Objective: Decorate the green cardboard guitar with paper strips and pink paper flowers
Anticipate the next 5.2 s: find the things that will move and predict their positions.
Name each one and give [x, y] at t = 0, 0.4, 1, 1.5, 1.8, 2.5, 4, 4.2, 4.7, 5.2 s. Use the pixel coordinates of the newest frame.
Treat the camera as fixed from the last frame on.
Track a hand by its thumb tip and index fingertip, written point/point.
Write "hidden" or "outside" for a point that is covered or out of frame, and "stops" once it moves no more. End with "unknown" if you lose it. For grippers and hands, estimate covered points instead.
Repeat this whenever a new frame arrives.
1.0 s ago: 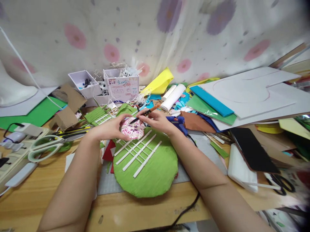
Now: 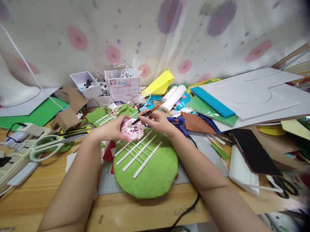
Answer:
pink patterned paper flower: [133, 130] [133, 129] [133, 130] [132, 130] [133, 131] [132, 130] [132, 130] [132, 130] [132, 127] [132, 123]
left hand: [132, 140]/[131, 120] [131, 141]/[131, 120] [131, 141]/[132, 121] [131, 141]/[131, 121] [131, 141]/[131, 121] [131, 141]/[130, 121] [134, 141]/[134, 121] [134, 140]/[132, 122] [135, 136]/[132, 118] [138, 133]/[129, 115]

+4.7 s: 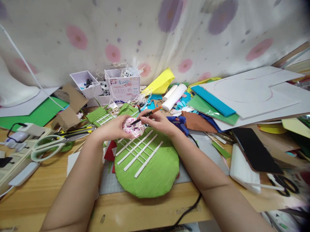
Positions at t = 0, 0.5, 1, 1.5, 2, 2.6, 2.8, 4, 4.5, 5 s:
right hand: [140, 118]/[138, 119] [140, 114]/[139, 115] [139, 118]/[137, 118] [139, 118]/[136, 118] [139, 118]/[137, 118] [139, 119]/[136, 119] [139, 118]/[136, 119] [141, 116]/[140, 117] [142, 116]/[140, 117] [145, 113]/[143, 118]

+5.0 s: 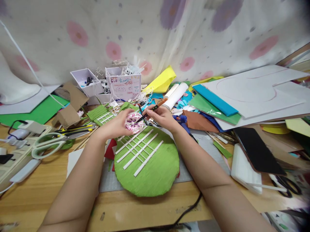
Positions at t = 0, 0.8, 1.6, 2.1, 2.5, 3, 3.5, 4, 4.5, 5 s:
right hand: [145, 111]/[144, 117] [143, 113]/[140, 117] [141, 116]/[140, 119] [142, 115]/[139, 118] [142, 115]/[140, 118] [142, 116]/[140, 118] [144, 113]/[143, 117] stops

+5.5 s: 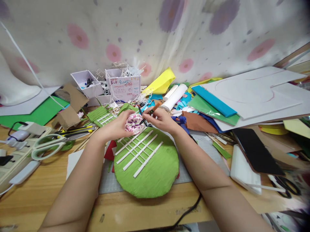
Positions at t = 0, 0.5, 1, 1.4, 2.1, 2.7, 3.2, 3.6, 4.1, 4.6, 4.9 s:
pink patterned paper flower: [135, 124] [135, 123] [135, 123] [135, 123] [135, 123] [134, 123] [134, 123] [136, 124] [136, 125] [128, 126] [125, 132]
orange and black pen: [152, 112] [150, 113] [149, 113] [149, 113] [148, 114] [149, 114] [160, 104] [158, 103] [147, 112] [149, 111] [149, 114]
left hand: [135, 132]/[135, 113] [135, 133]/[135, 111] [136, 132]/[135, 112] [136, 132]/[134, 111] [136, 132]/[134, 111] [136, 132]/[134, 111] [130, 133]/[134, 109] [129, 132]/[135, 114] [137, 138]/[137, 108] [128, 136]/[131, 108] [120, 145]/[126, 111]
right hand: [143, 115]/[144, 117] [143, 114]/[142, 116] [143, 114]/[142, 116] [142, 114]/[141, 116] [141, 116]/[139, 116] [142, 115]/[140, 117] [154, 103]/[149, 108] [152, 101]/[149, 100] [142, 117]/[142, 113] [143, 115]/[143, 111] [142, 118]/[142, 112]

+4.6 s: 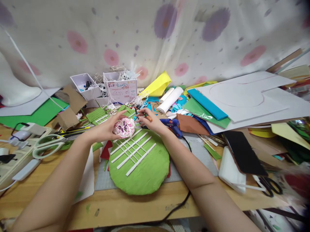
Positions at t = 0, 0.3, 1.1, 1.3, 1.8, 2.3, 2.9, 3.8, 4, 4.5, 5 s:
pink patterned paper flower: [124, 128] [121, 134] [118, 137] [118, 137] [125, 136] [105, 125] [97, 121] [120, 141] [119, 140] [103, 132] [62, 123]
orange and black pen: [144, 114] [143, 118] [128, 124] [129, 126] [136, 122] [133, 122] [138, 102] [141, 104] [143, 106] [154, 95] [96, 128]
green cardboard guitar: [131, 151] [131, 151] [131, 151] [131, 151] [131, 151] [129, 147] [127, 125] [131, 125] stops
left hand: [123, 137]/[127, 111] [115, 146]/[122, 114] [101, 127]/[104, 115] [100, 126]/[98, 121] [130, 145]/[123, 122] [113, 133]/[100, 112] [106, 129]/[88, 108] [125, 151]/[117, 126] [123, 148]/[115, 124] [111, 141]/[91, 115] [80, 131]/[39, 112]
right hand: [138, 118]/[139, 114] [136, 121]/[137, 115] [124, 132]/[125, 123] [125, 132]/[128, 124] [135, 121]/[133, 120] [132, 126]/[130, 124] [139, 106]/[137, 103] [141, 107]/[137, 103] [145, 109]/[139, 104] [159, 100]/[160, 95] [104, 134]/[101, 132]

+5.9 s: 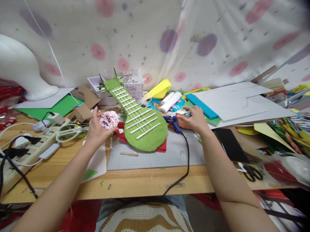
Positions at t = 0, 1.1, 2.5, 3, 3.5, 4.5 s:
pink patterned paper flower: [108, 121] [117, 125] [137, 143] [156, 141] [113, 129] [112, 131]
blue hot glue gun: [172, 121] [159, 117] [167, 116] [180, 107] [151, 121] [139, 123]
left hand: [116, 128]/[98, 106] [123, 133]/[108, 112] [138, 150]/[137, 131] [156, 148]/[159, 127] [121, 135]/[101, 116] [120, 137]/[100, 119]
right hand: [176, 114]/[180, 110] [157, 125]/[158, 123] [163, 122]/[165, 122] [174, 110]/[175, 114] [149, 128]/[149, 125] [139, 130]/[140, 126]

